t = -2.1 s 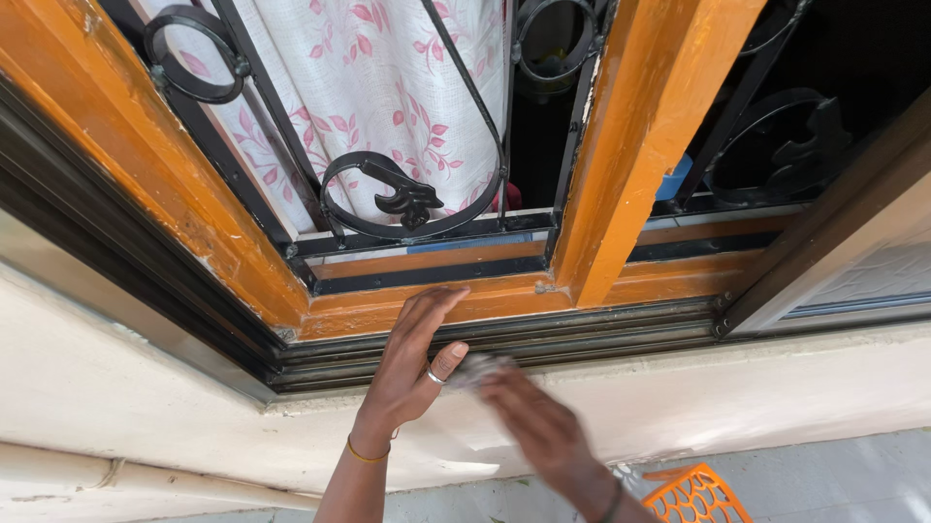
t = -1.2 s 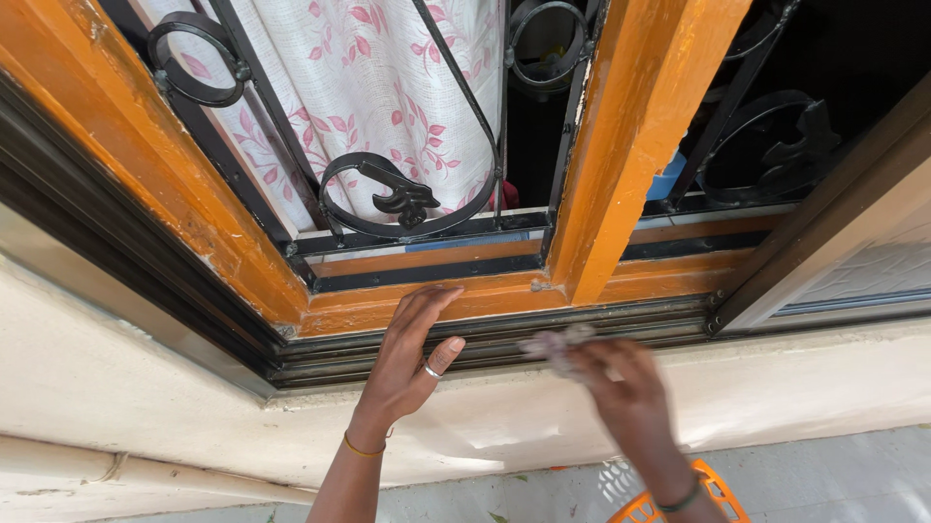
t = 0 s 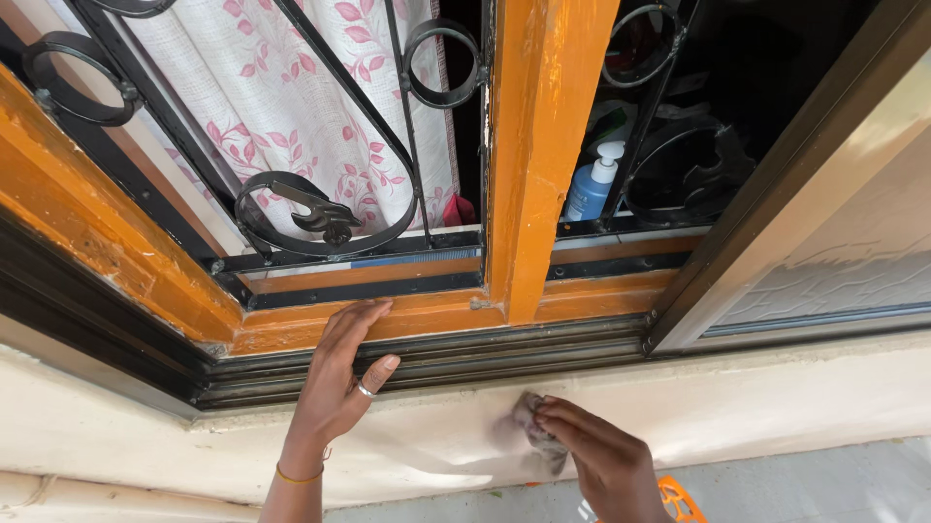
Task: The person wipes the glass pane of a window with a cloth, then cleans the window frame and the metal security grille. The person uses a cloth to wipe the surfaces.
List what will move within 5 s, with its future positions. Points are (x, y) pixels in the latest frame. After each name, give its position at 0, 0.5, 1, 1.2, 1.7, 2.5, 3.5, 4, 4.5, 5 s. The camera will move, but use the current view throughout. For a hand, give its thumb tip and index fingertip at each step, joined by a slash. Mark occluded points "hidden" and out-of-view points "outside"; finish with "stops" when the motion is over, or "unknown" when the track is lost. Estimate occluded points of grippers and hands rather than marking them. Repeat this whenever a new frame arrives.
small grey cloth: (537, 427) (549, 367) (519, 374) (473, 358) (366, 351) (303, 356) (353, 363) (354, 316) (318, 292) (302, 304)
left hand: (402, 358)/(386, 306) (394, 354)/(381, 308) (360, 357)/(357, 321) (326, 358)/(312, 332) (284, 357)/(278, 325) (272, 373)/(274, 326) (276, 376)/(277, 326) (275, 375)/(273, 325) (269, 377)/(261, 322) (291, 386)/(279, 325)
right hand: (582, 424)/(566, 403) (588, 390)/(563, 368) (569, 375)/(538, 331) (490, 367)/(491, 327) (364, 372)/(367, 335) (318, 395)/(297, 379) (404, 357)/(359, 352) (388, 335)/(363, 309) (346, 330)/(299, 311) (345, 309)/(310, 278)

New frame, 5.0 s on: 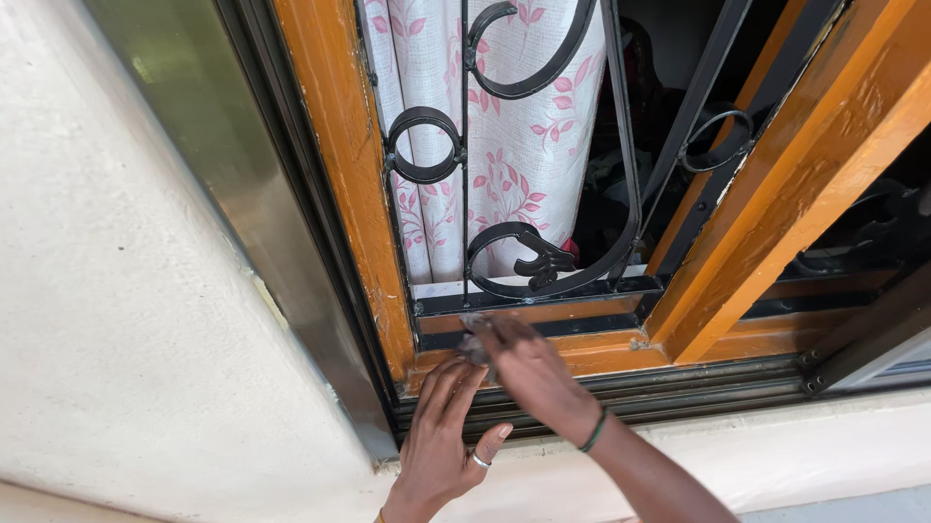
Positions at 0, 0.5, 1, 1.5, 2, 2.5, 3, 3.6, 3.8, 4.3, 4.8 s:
small grey cloth: (476, 344) (587, 315) (573, 315) (563, 316) (568, 318) (581, 316) (538, 359) (624, 333) (630, 337) (647, 333) (600, 321)
left hand: (511, 425)/(480, 365) (526, 426)/(501, 375) (523, 427)/(501, 376) (521, 427)/(500, 376) (520, 427)/(498, 376) (520, 422)/(500, 373) (515, 421)/(497, 374) (505, 414)/(496, 388) stops
right hand: (517, 350)/(485, 320) (569, 344)/(569, 340) (585, 316)/(587, 322) (567, 306)/(597, 330) (584, 320)/(595, 324) (610, 339)/(593, 311) (616, 409)/(587, 390) (608, 358)/(565, 315) (609, 357)/(573, 307) (615, 344)/(587, 308) (572, 344)/(541, 317)

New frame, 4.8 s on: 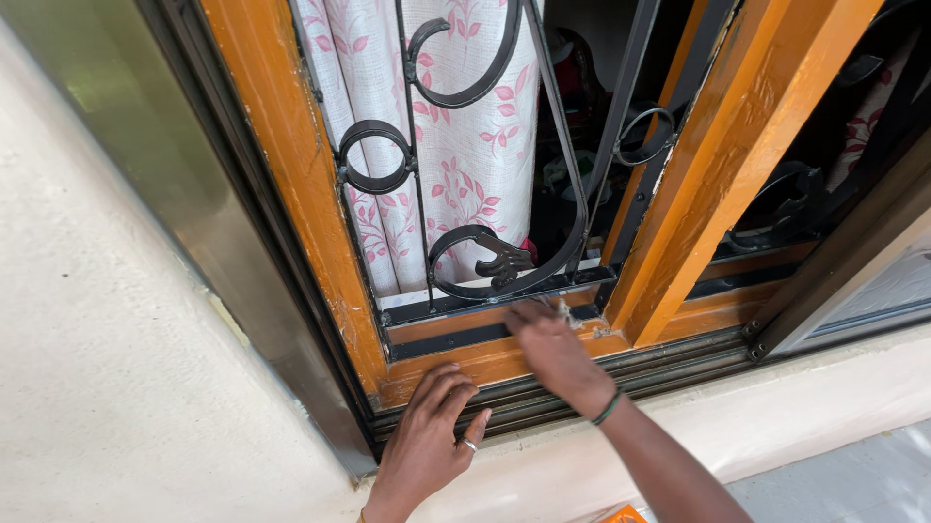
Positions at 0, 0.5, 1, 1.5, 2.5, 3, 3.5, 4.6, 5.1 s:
small grey cloth: (564, 312) (572, 308) (579, 304) (540, 364) (610, 375) (662, 387) (614, 395) (536, 391) (614, 366)
left hand: (487, 415)/(471, 390) (486, 416)/(470, 390) (487, 414)/(471, 387) (487, 416)/(470, 389) (480, 399)/(462, 359) (479, 400)/(464, 357) (479, 423)/(462, 376) (457, 475)/(441, 436) (381, 482)/(367, 462)
right hand: (540, 338)/(508, 314) (573, 312)/(566, 304) (579, 342)/(558, 318) (582, 375)/(545, 362) (606, 386)/(593, 361) (670, 399)/(670, 359) (645, 425)/(618, 389) (558, 427)/(536, 395) (636, 367)/(621, 347)

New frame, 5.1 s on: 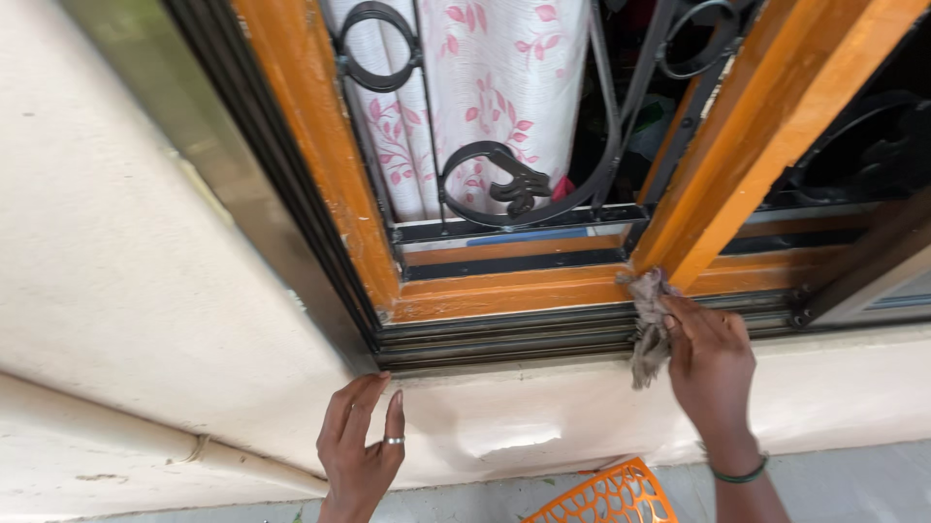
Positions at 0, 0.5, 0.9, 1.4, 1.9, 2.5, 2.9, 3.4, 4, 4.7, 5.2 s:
small grey cloth: (649, 323) (434, 345) (533, 297) (403, 301) (424, 411) (473, 374) (390, 379) (357, 335) (356, 327) (367, 304) (379, 328)
left hand: (396, 396)/(385, 375) (379, 387)/(374, 379) (357, 391)/(348, 394) (369, 383)/(358, 376) (365, 391)/(358, 374) (382, 400)/(377, 398) (400, 417)/(386, 396) (349, 376)/(336, 352) (367, 383)/(340, 349) (366, 371)/(343, 329) (381, 390)/(353, 315)
right hand: (674, 327)/(660, 303) (459, 373)/(428, 342) (546, 323)/(526, 285) (437, 321)/(404, 310) (441, 400)/(412, 402) (498, 403)/(489, 385) (402, 418)/(392, 393) (384, 345)/(353, 331) (378, 323)/(356, 316) (389, 283)/(375, 261) (386, 296)/(376, 289)

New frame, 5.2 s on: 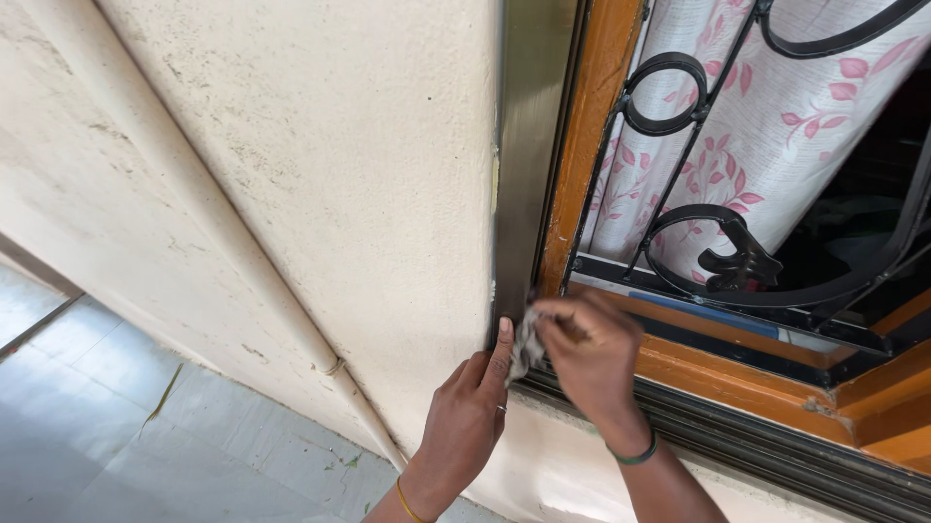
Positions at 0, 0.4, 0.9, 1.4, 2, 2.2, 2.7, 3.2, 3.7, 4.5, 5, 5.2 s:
small grey cloth: (525, 343) (521, 379) (528, 351) (531, 359) (536, 326) (523, 366) (547, 334) (531, 336) (538, 312) (518, 362) (543, 363) (692, 369)
left hand: (495, 396)/(504, 320) (493, 393)/(509, 317) (499, 388)/(512, 320) (524, 361)/(505, 317) (514, 368)/(514, 320) (517, 368)/(507, 320) (505, 373)/(502, 323) (503, 376)/(497, 326) (506, 380)/(499, 327) (488, 385)/(495, 320) stops
right hand: (541, 317)/(537, 307) (533, 360)/(524, 358) (538, 321)/(534, 317) (543, 375)/(530, 333) (558, 328)/(545, 301) (533, 376)/(519, 359) (569, 334)/(548, 314) (551, 330)/(529, 313) (566, 309)/(542, 279) (545, 358)/(520, 343) (571, 364)/(560, 376) (747, 397)/(695, 360)

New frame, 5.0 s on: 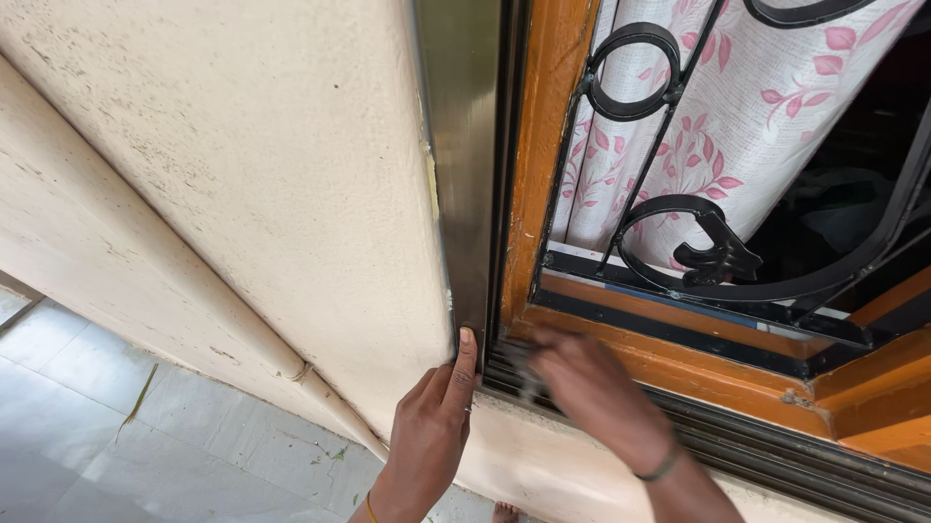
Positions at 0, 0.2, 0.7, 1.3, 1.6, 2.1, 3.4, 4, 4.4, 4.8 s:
small grey cloth: (521, 366) (677, 369) (515, 362) (534, 378) (533, 391) (544, 423) (528, 402) (561, 388) (673, 441) (535, 391)
left hand: (461, 391)/(466, 325) (462, 393)/(465, 327) (465, 383)/(465, 323) (459, 387)/(467, 325) (461, 386)/(465, 327) (467, 386)/(471, 327) (470, 411)/(464, 353) (478, 419)/(468, 355) stops
right hand: (551, 366)/(539, 380) (734, 398)/(680, 359) (556, 362)/(512, 350) (576, 385)/(528, 378) (541, 407)/(530, 411) (581, 448)/(549, 426) (548, 447)/(522, 396) (590, 413)/(563, 371) (709, 447)/(681, 409) (549, 407)/(532, 382)

